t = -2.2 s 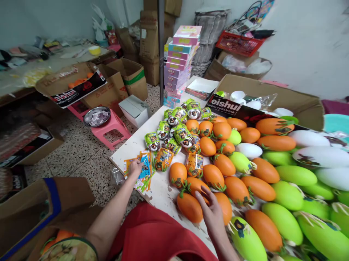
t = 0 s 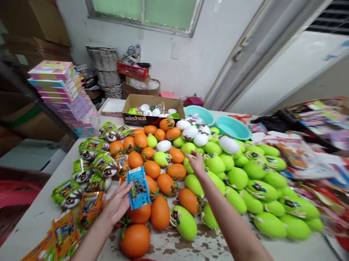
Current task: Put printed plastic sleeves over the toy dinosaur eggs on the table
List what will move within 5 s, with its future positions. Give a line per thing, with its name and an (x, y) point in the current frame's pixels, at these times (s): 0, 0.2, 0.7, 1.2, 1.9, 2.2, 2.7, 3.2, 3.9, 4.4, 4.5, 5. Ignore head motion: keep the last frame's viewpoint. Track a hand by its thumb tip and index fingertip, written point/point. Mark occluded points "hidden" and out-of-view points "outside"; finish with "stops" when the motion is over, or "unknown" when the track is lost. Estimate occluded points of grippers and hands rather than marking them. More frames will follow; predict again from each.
blue printed plastic sleeve: (138, 188) (141, 177) (130, 192) (128, 214) (149, 235) outside outside outside outside outside outside outside
green toy dinosaur egg: (184, 223) (184, 223) (184, 223) (184, 223) outside outside outside outside outside outside outside outside
left hand: (134, 183)/(135, 176) (135, 173)/(137, 170) (127, 187)/(128, 183) (125, 207)/(127, 203) (150, 226)/(153, 221) (151, 245)/(155, 244) outside outside outside outside outside outside
right hand: (187, 151)/(191, 150) (187, 143)/(193, 142) (189, 196)/(192, 193) (185, 235)/(197, 224) outside/(193, 245) outside outside/(152, 260) outside outside outside outside outside

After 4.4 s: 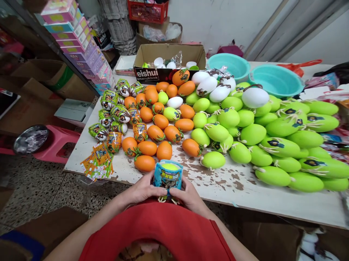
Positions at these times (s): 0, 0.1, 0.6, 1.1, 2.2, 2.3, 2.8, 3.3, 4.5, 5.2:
blue printed plastic sleeve: (168, 178) (169, 180) (165, 179) (187, 163) (182, 159) stops
green toy dinosaur egg: (168, 183) (169, 183) (165, 180) (187, 166) (182, 161) stops
orange printed plastic sleeve: (101, 154) (101, 154) (101, 154) (101, 154) (99, 161) (116, 161) (153, 167) (177, 174) (174, 162) (183, 173)
green toy dinosaur egg: (213, 160) (213, 160) (213, 160) (213, 160) (213, 160) (213, 160) (213, 160) (213, 160) (225, 170) (188, 186)
left hand: (166, 191)/(170, 173) (165, 190)/(168, 176) (163, 191)/(166, 180) (97, 154)/(96, 156) (93, 159)/(95, 161) (108, 158)/(109, 162) (146, 161)/(144, 165) (180, 170)/(181, 167) (176, 157)/(175, 156) (194, 166)/(189, 170)
right hand: (172, 190)/(168, 173) (170, 191)/(168, 174) (169, 186)/(166, 177) (186, 168)/(188, 167) unknown

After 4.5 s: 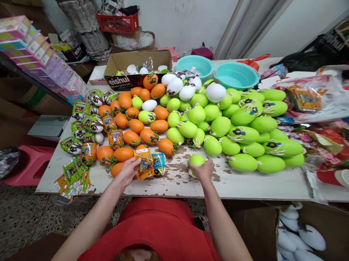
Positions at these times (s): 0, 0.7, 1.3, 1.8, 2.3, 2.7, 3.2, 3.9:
orange printed plastic sleeve: (144, 163) (149, 174) (141, 168) (141, 172) (141, 175) (138, 175) (140, 179) (141, 183)
green toy dinosaur egg: (197, 164) (155, 185) (142, 185) (141, 191) (140, 194) (138, 192) (141, 189) (141, 184)
left hand: (144, 159)/(145, 158) (156, 164)/(154, 169) (138, 176)/(146, 172) (138, 184)/(148, 174) (136, 185)/(146, 174) (133, 187)/(142, 174) (132, 191)/(141, 180) (134, 193)/(140, 176)
right hand: (189, 161)/(202, 156) (157, 190)/(152, 168) (140, 189)/(147, 166) (147, 180)/(146, 173) (146, 182)/(146, 171) (142, 184)/(142, 173) (142, 186)/(142, 176) (142, 195)/(144, 179)

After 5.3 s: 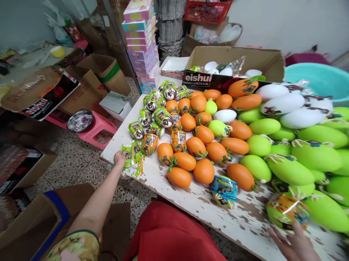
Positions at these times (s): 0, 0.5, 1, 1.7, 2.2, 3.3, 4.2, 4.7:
green printed plastic sleeve: (131, 154) (131, 154) (137, 158) (214, 202) (218, 190) (208, 179) (211, 165) (201, 163)
white toy dinosaur egg: outside outside outside outside outside outside (223, 178) (209, 176)
left hand: (126, 151)/(123, 151) (128, 151)/(126, 151) (135, 155)/(136, 160) (209, 193)/(206, 194) (210, 181)/(209, 177) (198, 168)/(189, 166) (214, 153)/(213, 154) (204, 152)/(205, 155)

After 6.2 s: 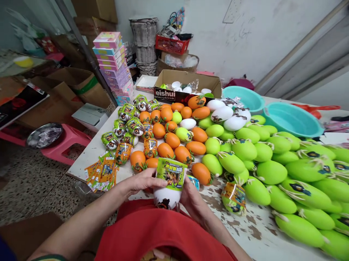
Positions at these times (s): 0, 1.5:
green printed plastic sleeve: (171, 175) (170, 184)
left hand: (168, 183)/(174, 173) (166, 192)/(169, 176)
right hand: (181, 183)/(173, 170) (174, 194)/(169, 179)

